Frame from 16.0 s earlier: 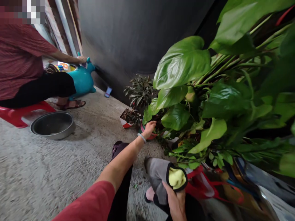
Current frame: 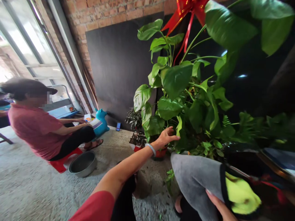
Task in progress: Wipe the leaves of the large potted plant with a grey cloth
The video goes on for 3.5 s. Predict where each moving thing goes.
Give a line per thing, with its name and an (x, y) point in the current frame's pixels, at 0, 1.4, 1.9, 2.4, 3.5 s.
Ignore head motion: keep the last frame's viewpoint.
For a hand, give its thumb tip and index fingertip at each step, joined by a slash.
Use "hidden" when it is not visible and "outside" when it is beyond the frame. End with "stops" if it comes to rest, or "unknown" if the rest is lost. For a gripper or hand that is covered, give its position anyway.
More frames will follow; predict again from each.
grey cloth with yellow-green lining: hidden hidden (168, 141) (170, 145) (172, 167)
left hand: (180, 138)/(174, 128) (163, 144)/(161, 141) (156, 131)/(157, 131) unknown

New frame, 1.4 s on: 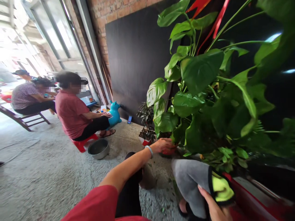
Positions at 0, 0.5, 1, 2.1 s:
grey cloth with yellow-green lining: hidden (180, 140) (181, 145) (181, 167)
left hand: (174, 142)/(172, 139) (167, 128)/(168, 128) unknown

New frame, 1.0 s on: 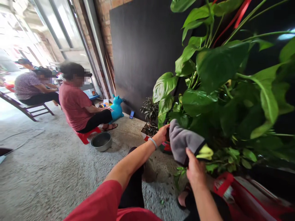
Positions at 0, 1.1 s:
grey cloth with yellow-green lining: (187, 143) (186, 165)
right hand: (189, 147)/(194, 145) (191, 172)/(192, 167)

